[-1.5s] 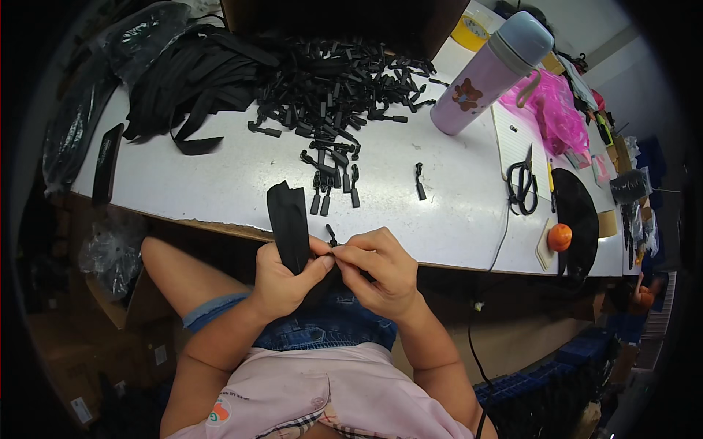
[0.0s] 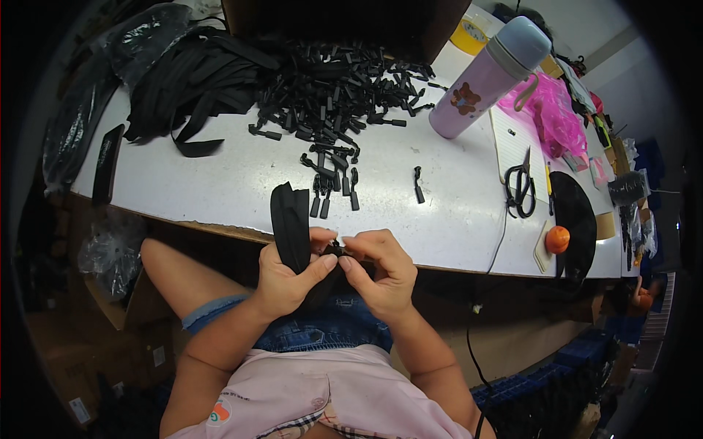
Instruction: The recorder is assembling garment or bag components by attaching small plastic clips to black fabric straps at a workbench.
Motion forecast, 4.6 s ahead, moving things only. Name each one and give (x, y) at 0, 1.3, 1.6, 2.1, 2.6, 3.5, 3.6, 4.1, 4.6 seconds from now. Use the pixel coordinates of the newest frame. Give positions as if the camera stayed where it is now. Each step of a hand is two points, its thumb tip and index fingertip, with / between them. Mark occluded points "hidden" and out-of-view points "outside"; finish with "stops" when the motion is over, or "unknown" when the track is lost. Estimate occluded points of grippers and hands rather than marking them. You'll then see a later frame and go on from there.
bunch of black fabric straps: (293, 236) (291, 240) (284, 245) (188, 196) (131, 185) (283, 65) (285, 59) (323, 44) (314, 64)
left hand: (330, 255)/(329, 245) (330, 269)/(337, 256) (324, 267)/(328, 263) (204, 190)/(229, 192) (141, 170)/(160, 168) (259, 76)/(262, 48) (258, 68)/(259, 44) (313, 53)/(304, 33) (317, 80)/(310, 57)
right hand: (342, 263)/(345, 250) (339, 269)/(338, 269) (334, 276)/(342, 266) (304, 257)/(308, 237) (254, 86)/(252, 56) (310, 66)/(299, 41) (314, 70)/(315, 32) (319, 16)/(327, 13) (347, 36)/(331, 32)

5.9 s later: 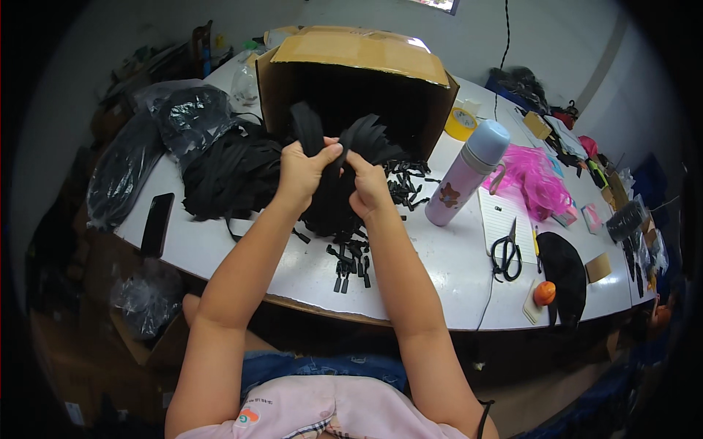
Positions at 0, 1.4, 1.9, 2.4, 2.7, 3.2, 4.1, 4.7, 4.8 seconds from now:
bunch of black fabric straps: (335, 170) (229, 208) (248, 166) (352, 155) (321, 160) (320, 197) (312, 261) (336, 299) (339, 299)
left hand: (337, 146)/(335, 142) (233, 181)/(240, 171) (276, 170)/(278, 164) (352, 183)/(345, 158) (346, 161)/(341, 148) (325, 161)/(341, 166) (327, 271)/(338, 268) (349, 322)/(354, 304) (345, 317)/(349, 302)
right hand: (351, 144)/(338, 141) (308, 180)/(325, 150) (351, 155)/(350, 146) (364, 160)/(366, 164) (388, 152)/(380, 145) (357, 186)/(348, 186) (312, 328)/(314, 327) (348, 315)/(340, 294) (404, 300)/(403, 283)

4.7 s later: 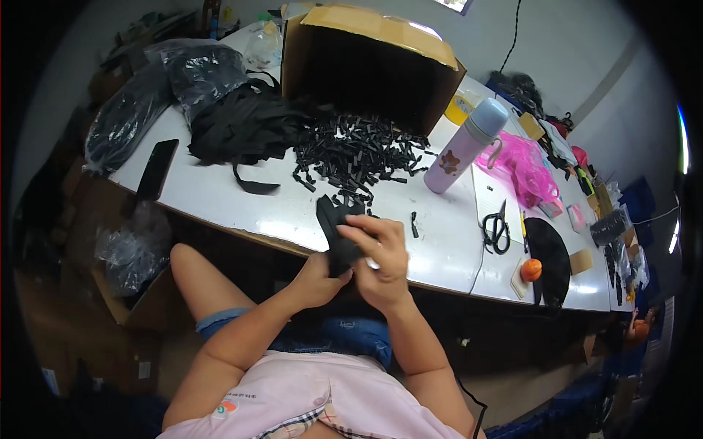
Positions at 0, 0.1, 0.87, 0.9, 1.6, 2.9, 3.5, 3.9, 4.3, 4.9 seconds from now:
bunch of black fabric straps: (341, 241) (344, 242) (330, 251) (338, 259) (314, 241) (316, 259) (301, 249) (318, 267) (313, 283) (314, 253)
left hand: (348, 270)/(355, 253) (345, 266)/(349, 251) (337, 268)/(339, 266) (345, 285)/(345, 285) (317, 264)/(322, 256) (335, 285)/(335, 274) (322, 264)/(323, 255) (337, 286)/(338, 268) (338, 288)/(340, 281) (338, 272)/(337, 262)
right hand: (355, 254)/(352, 227) (411, 240)/(411, 222) (342, 266)/(353, 227) (347, 265)/(351, 226) (337, 269)/(332, 255) (343, 265)/(352, 272) (351, 211)/(373, 179) (358, 269)/(362, 260) (349, 282)/(346, 281) (378, 254)/(378, 247)

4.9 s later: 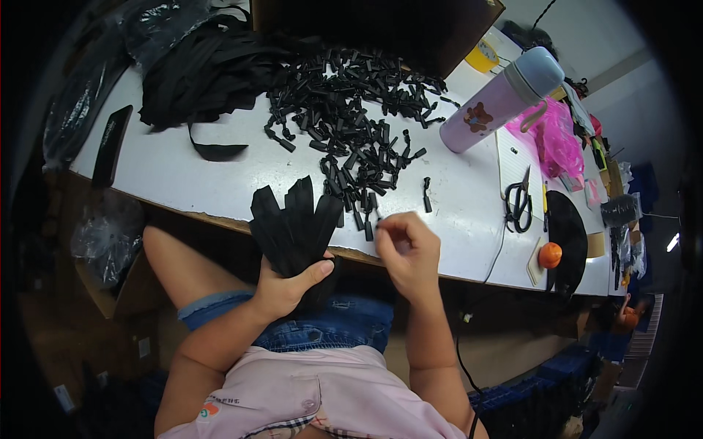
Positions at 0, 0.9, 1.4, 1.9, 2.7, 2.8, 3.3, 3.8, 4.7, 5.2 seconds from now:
bunch of black fabric straps: (295, 239) (290, 246) (295, 244) (294, 247) (294, 245) (294, 249) (305, 249) (303, 253) (273, 234) (286, 249)
small black plastic clip: (377, 214) (337, 262) (334, 268) (336, 265) hidden hidden hidden hidden hidden hidden
left hand: (328, 264)/(327, 249) (326, 272)/(330, 253) (327, 273)/(330, 254) (326, 271)/(331, 254) (326, 276)/(328, 258) (327, 276)/(325, 257) (329, 275)/(330, 259) (326, 278)/(327, 261) (308, 256)/(319, 256) (326, 283)/(324, 262)
right hand: (381, 236)/(382, 228) (339, 271)/(344, 264) (343, 271)/(344, 269) (337, 275)/(339, 269) (338, 277)/(341, 269) (340, 277)/(341, 267) (335, 276)/(339, 262) (335, 278)/(340, 268) (356, 313)/(352, 309) (335, 276)/(334, 272)

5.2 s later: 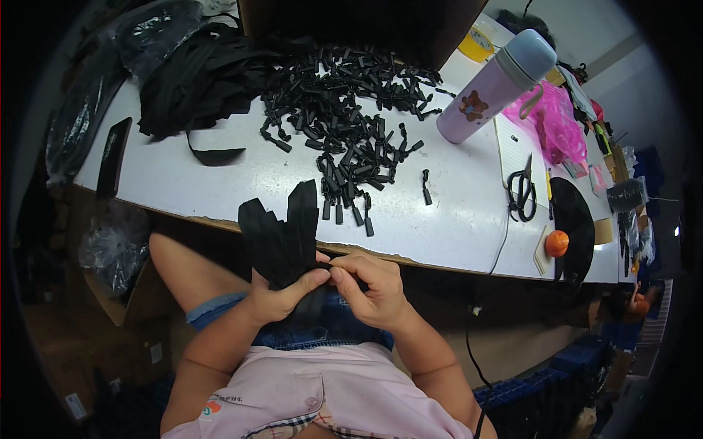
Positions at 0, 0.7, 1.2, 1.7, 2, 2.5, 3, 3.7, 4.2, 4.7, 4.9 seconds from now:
bunch of black fabric straps: (286, 247) (286, 232) (290, 234) (301, 236) (283, 232) (287, 236) (290, 236) (274, 217) (295, 237) (300, 280) (289, 229)
small black plastic clip: (373, 183) (369, 182) (382, 211) (343, 237) (331, 238) (334, 253) (334, 253) hidden hidden hidden hidden
small black plastic clip: (368, 222) (368, 222) (368, 222) (368, 222) (368, 222) (368, 222) (368, 222) (368, 222) (368, 222) (368, 222) (371, 202)
left hand: (326, 280)/(324, 259) (320, 256)/(319, 246) (326, 256)/(323, 243) (332, 259)/(333, 244) (324, 254)/(323, 234) (325, 262)/(328, 245) (326, 261)/(330, 244) (311, 241)/(313, 239) (326, 275)/(324, 255) (328, 271)/(326, 263) (321, 249)/(323, 245)
right hand: (334, 272)/(333, 268) (377, 183)/(381, 176) (387, 203)/(382, 198) (350, 255)/(340, 244) (335, 260)/(336, 242) (340, 258)/(342, 257) (336, 264)/(337, 261) (322, 277)/(328, 265) (334, 269)/(338, 261) (341, 257)/(339, 262) (372, 203)/(375, 199)

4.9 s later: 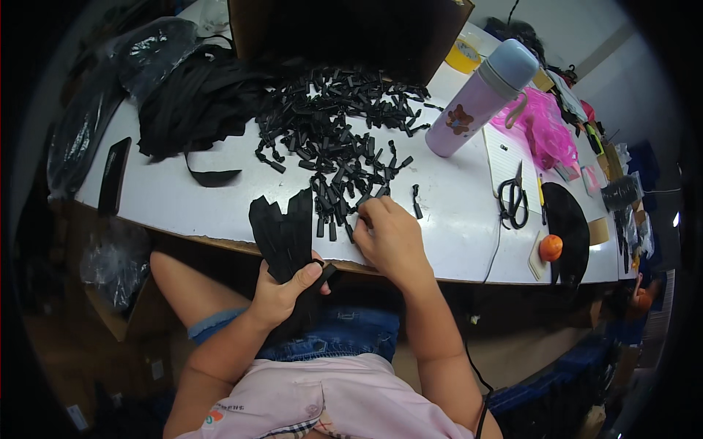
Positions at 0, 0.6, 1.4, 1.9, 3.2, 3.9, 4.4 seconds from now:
bunch of black fabric straps: (287, 247) (295, 246) (279, 248) (290, 249) (305, 243) (277, 258) (291, 251)
small black plastic clip: (364, 219) (330, 250) (326, 261) (328, 268) hidden hidden hidden
right hand: (366, 220)/(368, 215) (342, 264)/(341, 251) (333, 270)/(335, 264) (336, 274)/(335, 273) (317, 277)/(320, 265) (334, 252)/(334, 253) (358, 218)/(358, 206)

